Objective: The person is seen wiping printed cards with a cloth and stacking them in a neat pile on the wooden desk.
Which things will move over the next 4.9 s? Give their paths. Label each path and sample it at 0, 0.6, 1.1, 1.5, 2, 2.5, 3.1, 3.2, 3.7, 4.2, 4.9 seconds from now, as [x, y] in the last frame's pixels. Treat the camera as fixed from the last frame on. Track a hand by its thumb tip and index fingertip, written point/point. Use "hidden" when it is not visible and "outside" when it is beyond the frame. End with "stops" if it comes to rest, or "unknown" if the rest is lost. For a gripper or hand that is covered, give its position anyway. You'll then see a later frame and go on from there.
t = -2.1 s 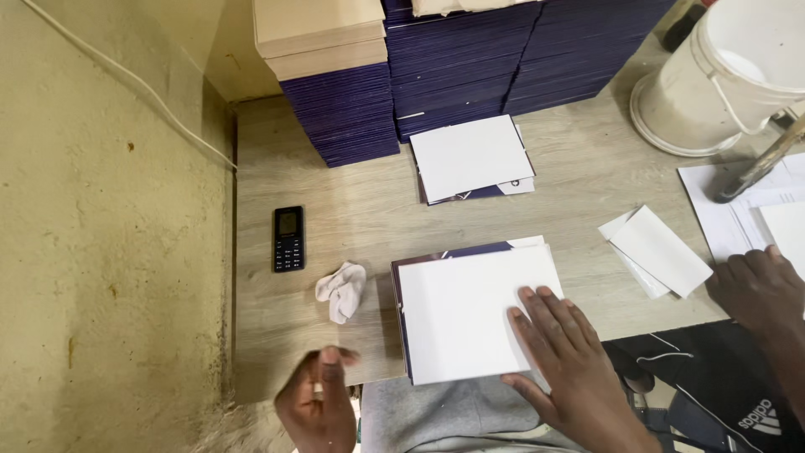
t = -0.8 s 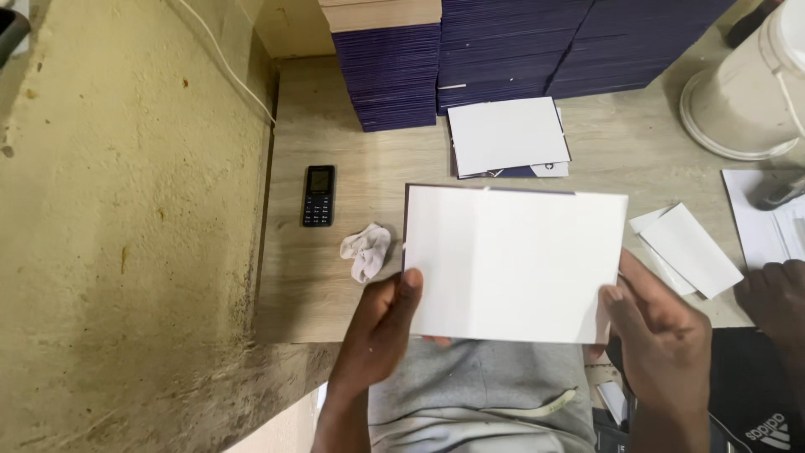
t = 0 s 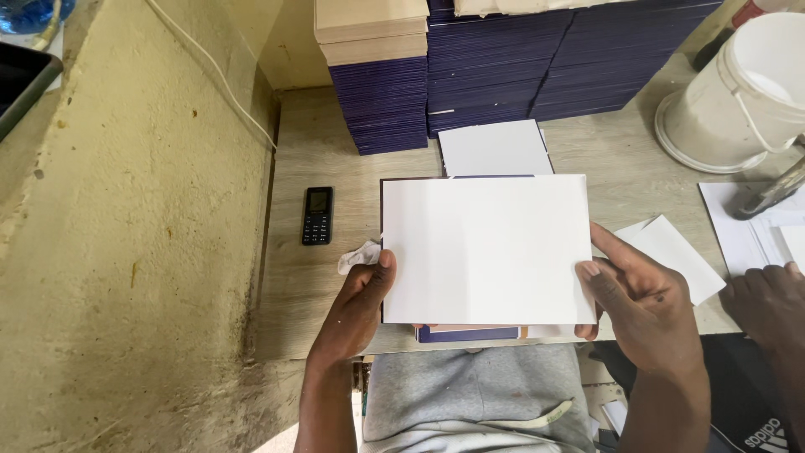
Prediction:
crumpled white cloth: [358, 258] [358, 258] [358, 258] [358, 258] [358, 258] [358, 258] [371, 273] [369, 275] [330, 243] [355, 249] [355, 249]
printed card with white backing: [485, 249] [540, 283] [493, 155] [496, 168] [494, 158] [500, 151] stops
white paper sheet: [673, 252] [673, 252] [673, 252] [673, 252] [673, 252] [673, 252] [673, 252] [673, 252] [661, 259] [675, 253] [526, 287]
left hand: [392, 259]/[362, 293] [407, 309]/[430, 290] [380, 231]/[403, 234] [393, 224]/[408, 226] [438, 172]/[425, 165] [470, 150]/[429, 134] [368, 299]/[375, 289] [368, 297]/[371, 287] [371, 274]/[363, 262] [432, 283]/[431, 285] [535, 287]/[536, 300]
right hand: [586, 274]/[578, 225] [631, 238]/[649, 277] [562, 157]/[541, 154] [552, 196]/[545, 166] [528, 149]/[542, 126] [563, 156]/[589, 140] [629, 247]/[619, 242] [611, 253]/[601, 248] [671, 259]/[690, 261] [693, 250]/[729, 220] [536, 315]/[581, 240]

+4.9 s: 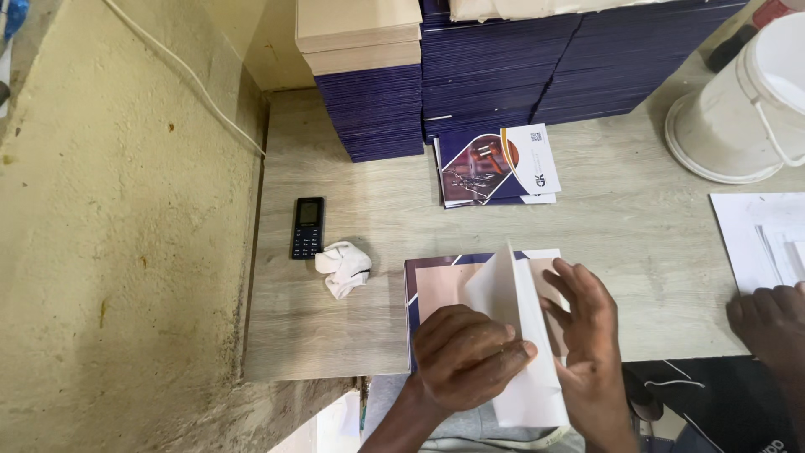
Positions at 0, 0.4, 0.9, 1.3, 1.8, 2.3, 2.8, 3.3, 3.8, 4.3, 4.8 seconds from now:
white paper sheet: [518, 333] [511, 341] [508, 370] [495, 308] [492, 301] [490, 301] stops
left hand: [527, 340]/[528, 357] [487, 350]/[495, 354] [409, 376]/[408, 385] [424, 307]/[435, 291] [423, 304]/[427, 283] [425, 299]/[423, 281] stops
right hand: [530, 358]/[580, 276] [520, 391]/[537, 391] [601, 365]/[616, 344] [571, 303]/[561, 284] [571, 300]/[559, 274] [570, 298]/[559, 278] [574, 300]/[566, 279] [573, 298]/[565, 277] [573, 297]/[565, 278] [573, 297]/[566, 279] [569, 291]/[563, 274]

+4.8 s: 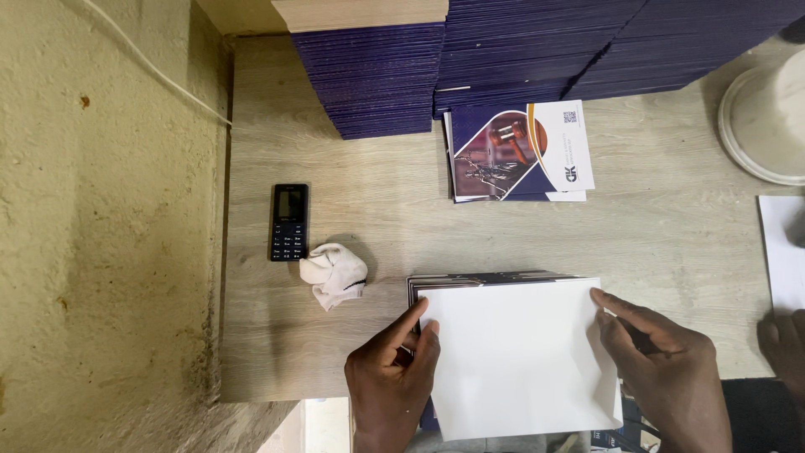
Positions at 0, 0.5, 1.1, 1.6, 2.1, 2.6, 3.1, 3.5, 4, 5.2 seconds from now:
crumpled white cloth: [333, 274] [333, 274] [333, 274] [333, 274] outside [661, 433] [417, 413] [472, 355] [533, 290] [588, 307]
white paper sheet: [518, 359] [517, 356] [531, 385] [547, 386] stops
left hand: [433, 334]/[425, 308] [428, 334]/[422, 310] [433, 334]/[425, 307] [418, 348]/[353, 262] outside outside [610, 374]/[602, 299] [639, 402]/[597, 306] [513, 367]/[456, 286] [469, 364]/[448, 288]
right hand: [606, 327]/[597, 303] [680, 266]/[676, 240] outside outside [439, 395]/[438, 371] outside [417, 408]/[429, 397] [417, 321]/[425, 315] [519, 314]/[534, 296] [580, 330]/[598, 332]

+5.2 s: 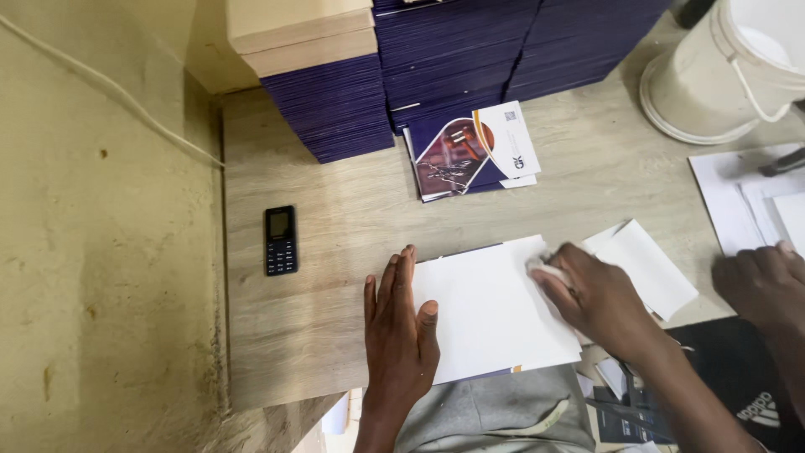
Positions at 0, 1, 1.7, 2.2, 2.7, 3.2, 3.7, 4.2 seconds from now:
crumpled white cloth: [545, 269] [491, 404] [289, 393] [328, 349] [342, 337] [332, 301] stops
purple printed card with tan backing: hidden hidden hidden [514, 305] [473, 142] stops
white paper sheet: [491, 310] [491, 310] [491, 310] [514, 307] [473, 142] stops
white paper sheet: [648, 267] [648, 267] [648, 267] [648, 267] [648, 267] [648, 267] [648, 267] [624, 269]
stack of purple and tan printed cards: [394, 330] [394, 330] [394, 330] [394, 330] [394, 330] [483, 317] stops
left hand: [428, 313]/[409, 260] outside/[488, 393] [231, 392]/[259, 373] [291, 342]/[310, 329] [319, 330]/[314, 308] [372, 311]/[377, 284] [379, 304]/[379, 281] [362, 323]/[380, 299]
right hand: [537, 288]/[555, 289] [476, 418]/[473, 400] [509, 400]/[505, 349] [608, 321]/[583, 319] [528, 182]/[505, 177] [582, 280]/[530, 282] [566, 299]/[536, 300] [634, 260]/[654, 265]

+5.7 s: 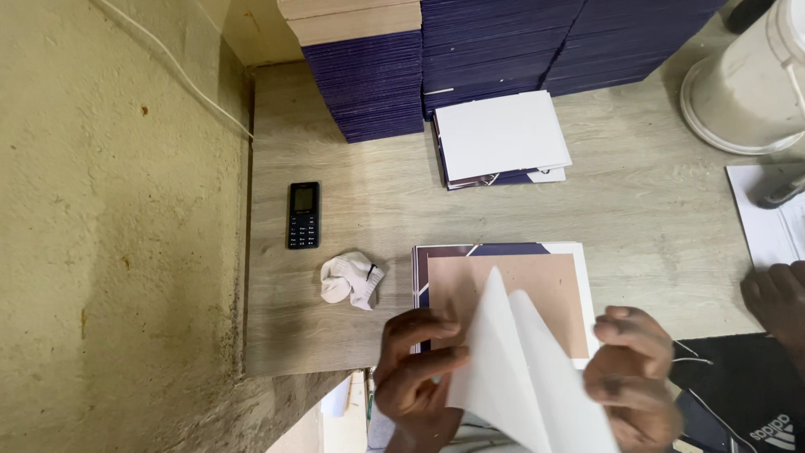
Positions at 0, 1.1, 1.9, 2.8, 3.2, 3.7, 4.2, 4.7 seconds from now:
crumpled white cloth: [351, 279] [351, 279] [351, 279] [351, 279] [351, 279] [351, 279] [352, 277] [403, 372]
white paper sheet: [526, 371] [505, 285] [504, 289] [500, 289] [486, 301] [507, 304] [490, 306] [490, 306]
left hand: [468, 371]/[465, 359] [432, 290]/[438, 269] [432, 290]/[427, 264] [430, 291]/[426, 274] [432, 290]/[426, 273] [434, 291]/[426, 273] [363, 302]/[350, 276] [408, 370]/[374, 367]
right hand: [595, 408]/[595, 393] [595, 294]/[579, 264] [596, 294]/[579, 267] [614, 251]/[612, 220] [518, 346]/[535, 359] [548, 402]/[498, 328] [759, 265]/[785, 290] [755, 264]/[763, 262]

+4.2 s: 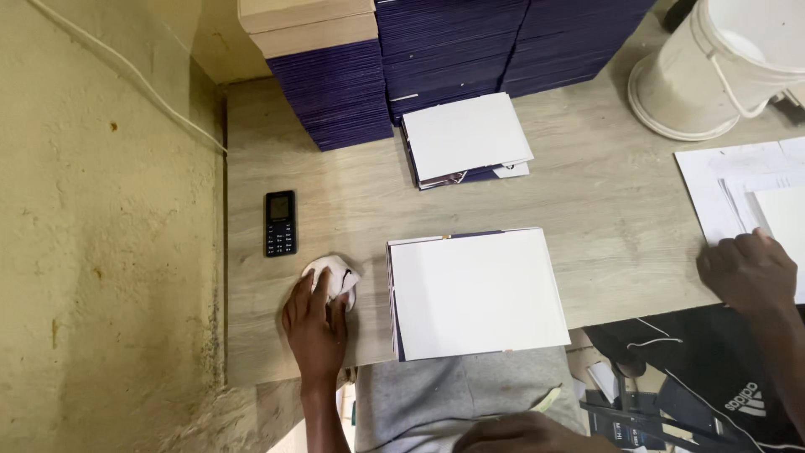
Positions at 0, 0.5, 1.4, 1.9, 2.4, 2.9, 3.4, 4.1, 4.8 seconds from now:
crumpled white cloth: [331, 279] [378, 357] [393, 274] [430, 347] [405, 405] [440, 298] [573, 326] [496, 243] [422, 430]
left hand: [342, 302]/[328, 278] [383, 355]/[349, 354] [574, 301]/[549, 235] [577, 306]/[557, 242] [583, 304]/[554, 238] [460, 298]/[405, 235] [456, 284]/[405, 234] [433, 284]/[409, 235] [416, 290]/[410, 233]
right hand: [708, 237]/[733, 257] [701, 234]/[707, 231] [398, 294]/[389, 292] [437, 327]/[431, 333] [414, 400]/[405, 403] [448, 298]/[437, 298] [556, 349]/[548, 339] [502, 266]/[482, 251] [448, 404]/[434, 391]

